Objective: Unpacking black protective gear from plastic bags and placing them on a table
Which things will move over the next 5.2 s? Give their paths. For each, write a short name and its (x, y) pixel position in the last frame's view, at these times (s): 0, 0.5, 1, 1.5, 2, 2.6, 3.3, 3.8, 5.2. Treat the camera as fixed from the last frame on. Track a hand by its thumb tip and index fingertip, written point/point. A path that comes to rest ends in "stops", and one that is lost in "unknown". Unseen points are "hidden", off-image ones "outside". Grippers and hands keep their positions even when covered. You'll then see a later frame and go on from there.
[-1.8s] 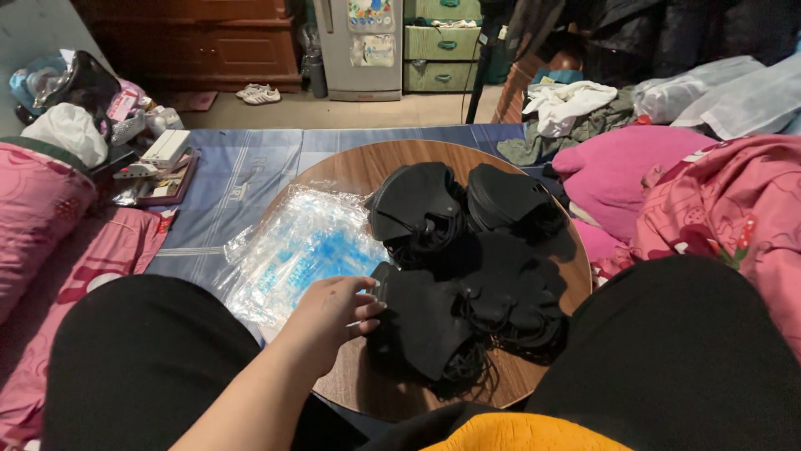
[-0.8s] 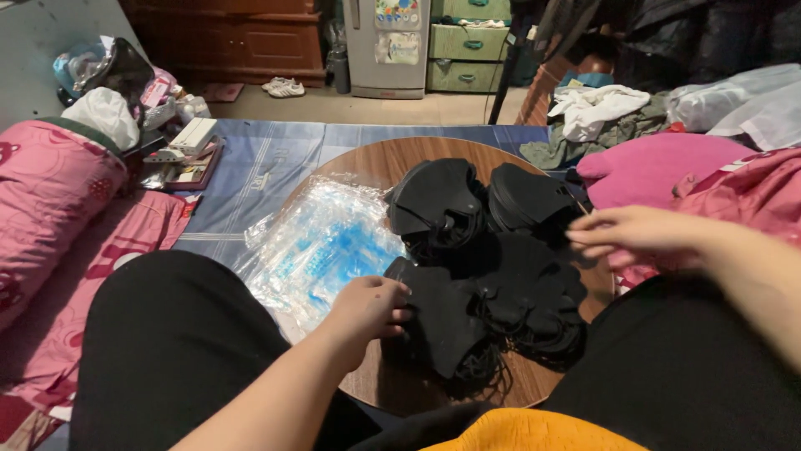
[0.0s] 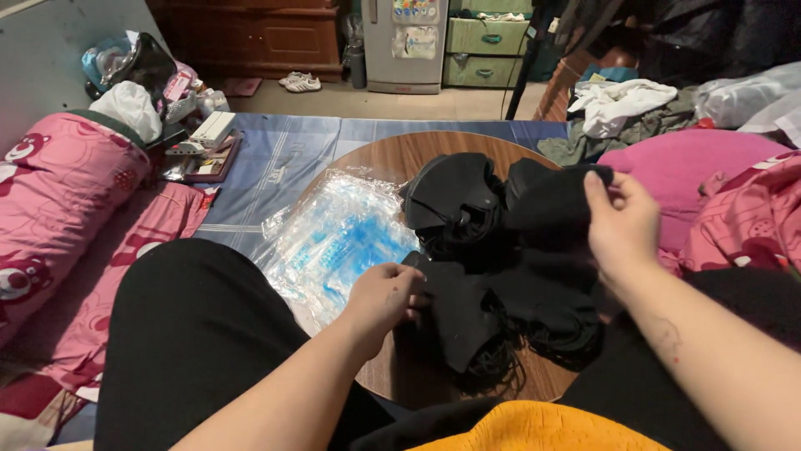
black face mask: (557, 207) (473, 295) (451, 266) (412, 245) (390, 244) (383, 244) (428, 246) (463, 269) (421, 250)
black face mask: (458, 311) (458, 311) (458, 311) (458, 311) (458, 311) (482, 301) (510, 313) (498, 292) hidden
left hand: (414, 275)/(425, 281) (465, 275)/(471, 306) (434, 254)/(450, 266) (396, 229)/(397, 244) (371, 239)/(376, 251) (362, 235)/(367, 249) (427, 241)/(431, 249) (461, 264)/(461, 278) (391, 229)/(401, 243)
right hand: (583, 180)/(581, 184) (471, 243)/(456, 231) (501, 240)/(500, 237) (475, 309)/(485, 270) (474, 308)/(482, 283) (512, 261)/(513, 252) (495, 287)/(492, 280) (505, 266)/(508, 261) (484, 242)/(484, 240)

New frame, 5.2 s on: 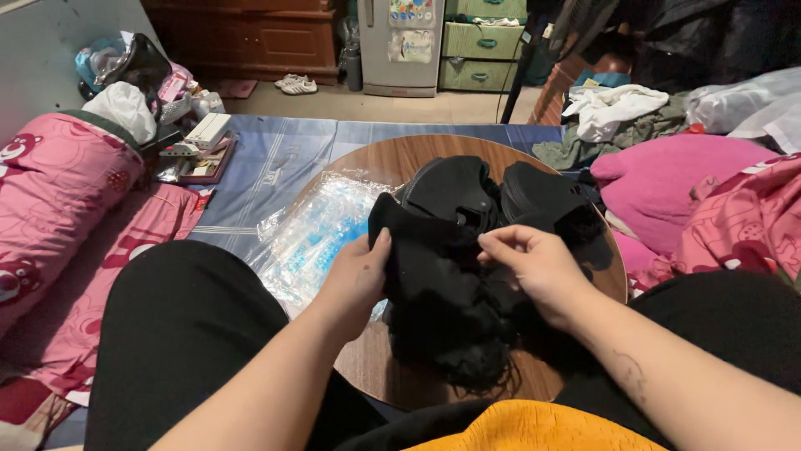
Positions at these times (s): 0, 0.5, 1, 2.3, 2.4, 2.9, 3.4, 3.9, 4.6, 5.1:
black face mask: (419, 248) (358, 233) (370, 221) (454, 278) (453, 278) (452, 277) (433, 258) (376, 236) (380, 240) (398, 241)
black face mask: (444, 323) (444, 323) (460, 290) (468, 275) (467, 276) (464, 275) hidden hidden hidden hidden
black face mask: hidden hidden hidden hidden hidden hidden hidden (443, 311) (443, 311) (454, 288)
left hand: (389, 228)/(398, 242) (336, 225)/(347, 236) (350, 203)/(373, 210) (450, 251)/(473, 251) (450, 252)/(472, 249) (449, 254)/(463, 250) (412, 236)/(415, 249) (355, 221)/(364, 231) (359, 227)/(368, 239) (378, 220)/(387, 235)
right hand: (480, 242)/(480, 240) (455, 327)/(454, 270) (480, 269)/(488, 264) (472, 252)/(466, 240) (471, 254)/(466, 241) (468, 256)/(464, 243) (468, 271)/(471, 253) (459, 304)/(470, 258) (465, 295)/(474, 287) (475, 272)/(482, 264)

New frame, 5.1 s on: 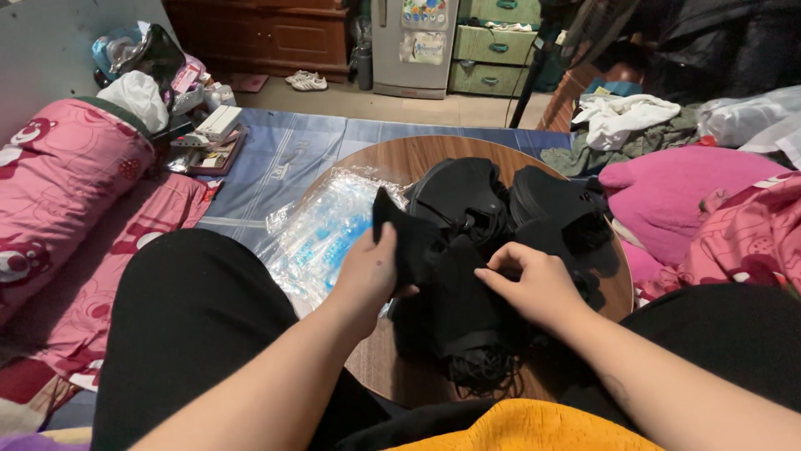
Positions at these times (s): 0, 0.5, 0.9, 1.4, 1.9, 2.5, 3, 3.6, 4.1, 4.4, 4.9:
black face mask: (407, 241) (382, 249) (403, 258) (434, 273) (440, 275) (438, 276) (423, 260) (382, 235) (387, 242) stops
black face mask: (461, 291) (463, 283) (498, 246) (444, 272) (446, 274) hidden hidden hidden hidden hidden hidden
black face mask: hidden hidden hidden hidden hidden hidden hidden (442, 309) (442, 309) (457, 304) (476, 272)
left hand: (389, 220)/(395, 234) (379, 226)/(387, 240) (396, 231)/(400, 245) (420, 222)/(438, 252) (409, 216)/(446, 254) (442, 250)/(448, 270) (413, 227)/(417, 251) (363, 223)/(373, 238) (370, 225)/(378, 244) (365, 227)/(374, 246) (363, 225)/(368, 244)
right hand: (481, 275)/(488, 267) (481, 266)/(484, 252) (527, 224)/(528, 211) (460, 254)/(462, 239) (459, 256)/(462, 239) (453, 263)/(452, 232) (459, 269)/(459, 232) (451, 310)/(468, 262) (457, 309)/(472, 263) (468, 296)/(479, 275) (506, 246)/(508, 236)

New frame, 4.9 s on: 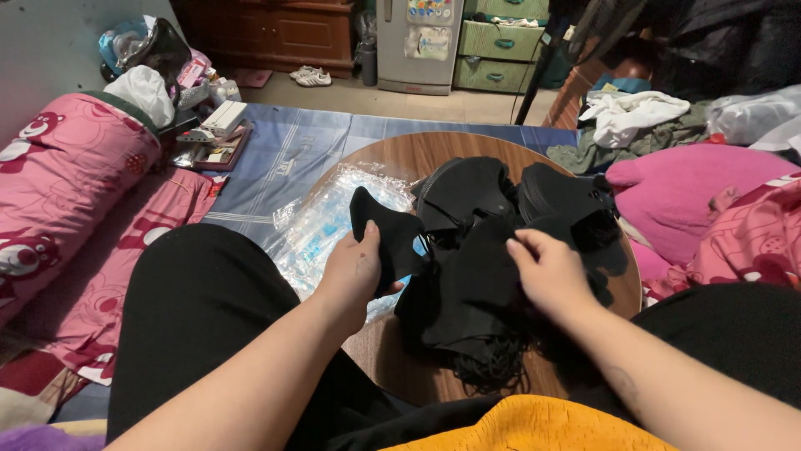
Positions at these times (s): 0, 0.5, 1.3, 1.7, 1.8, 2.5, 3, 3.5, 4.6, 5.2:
black face mask: (388, 238) (416, 245) (447, 265) (450, 268) (450, 270) (439, 263) (411, 240) (373, 226) (407, 242) (449, 271)
black face mask: (482, 269) (491, 227) (454, 265) hidden hidden hidden hidden hidden hidden hidden
black face mask: hidden hidden hidden hidden hidden hidden (455, 309) (455, 309) (502, 268) (459, 268)
left hand: (370, 221)/(374, 240) (408, 222)/(407, 245) (421, 204)/(453, 239) (449, 230)/(455, 261) (451, 238)/(454, 264) (441, 236)/(443, 259) (397, 211)/(401, 234) (353, 209)/(361, 225) (399, 210)/(402, 232) (415, 210)/(450, 252)
right hand: (512, 243)/(514, 233) (520, 209)/(525, 205) (466, 233)/(471, 222) (463, 238)/(467, 226) (460, 241)/(465, 227) (458, 247)/(460, 226) (470, 259)/(473, 246) (457, 312)/(477, 264) (503, 241)/(501, 238) (467, 239)/(465, 238)

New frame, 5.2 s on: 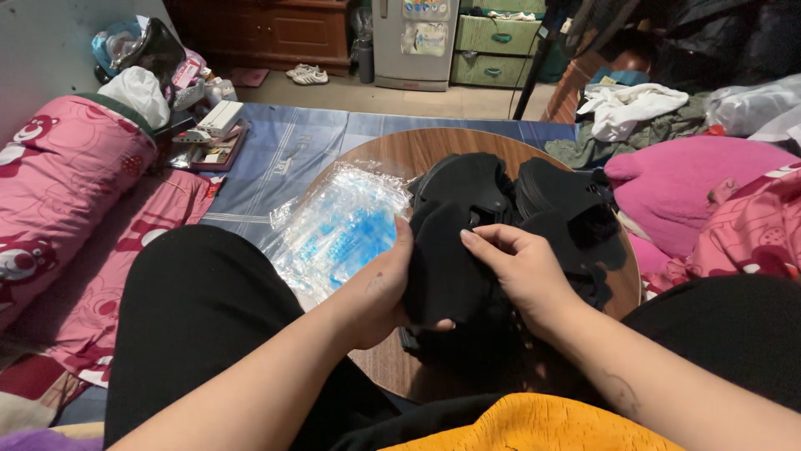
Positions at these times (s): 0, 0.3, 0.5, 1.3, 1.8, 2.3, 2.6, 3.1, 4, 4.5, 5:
black face mask: (443, 268) (445, 270) (443, 270) (437, 271) (449, 286) (441, 266) (422, 242) (379, 228) (386, 233) (383, 234) (444, 266)
black face mask: hidden hidden hidden hidden hidden hidden hidden (445, 304) (459, 295) (471, 288) (450, 266)
left hand: (407, 208)/(444, 250) (408, 206)/(449, 252) (417, 213)/(450, 255) (442, 247)/(437, 275) (458, 268)/(443, 293) (448, 244)/(443, 278) (402, 211)/(414, 247) (355, 204)/(380, 240) (364, 203)/(386, 245) (367, 208)/(382, 239) (407, 206)/(447, 245)
right hand: (461, 236)/(460, 235) (456, 240)/(461, 239) (455, 241)/(463, 241) (447, 251)/(449, 228) (455, 238)/(442, 211) (449, 276)/(455, 208) (473, 254)/(474, 233) (449, 309)/(465, 261) (482, 280)/(484, 263) (485, 257)/(478, 247) (470, 254)/(472, 243)

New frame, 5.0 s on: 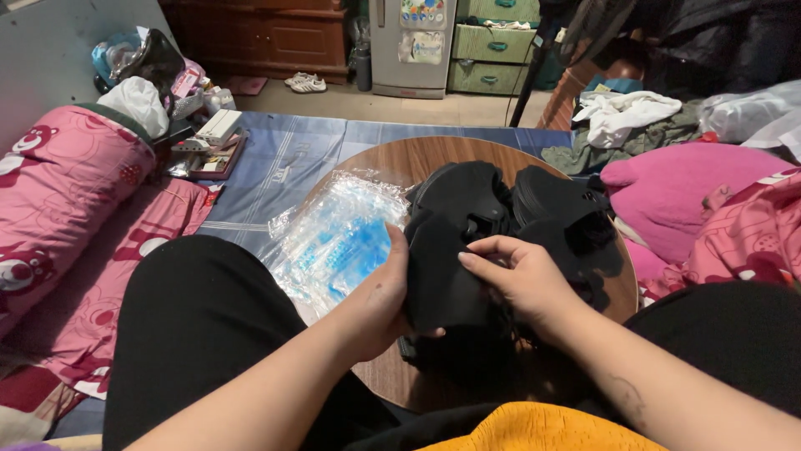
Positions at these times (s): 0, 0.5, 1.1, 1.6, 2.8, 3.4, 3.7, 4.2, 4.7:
black face mask: (441, 273) (439, 275) (439, 276) (442, 285) (388, 240) (391, 237) (387, 236) (376, 234) (406, 243)
black face mask: hidden hidden hidden hidden (450, 313) (450, 313) (459, 304) (495, 289) (463, 254)
left hand: (404, 215)/(444, 253) (452, 247)/(446, 266) (444, 249)/(441, 274) (454, 270)/(441, 296) (377, 225)/(389, 258) (377, 224)/(389, 260) (375, 220)/(386, 255) (364, 220)/(377, 250) (418, 226)/(428, 259)
right hand: (467, 261)/(468, 250) (463, 256)/(462, 241) (461, 247)/(456, 231) (456, 255)/(447, 219) (455, 302)/(465, 267) (475, 299)/(480, 275) (487, 285)/(484, 267) (507, 264)/(503, 229) (478, 239)/(480, 221)

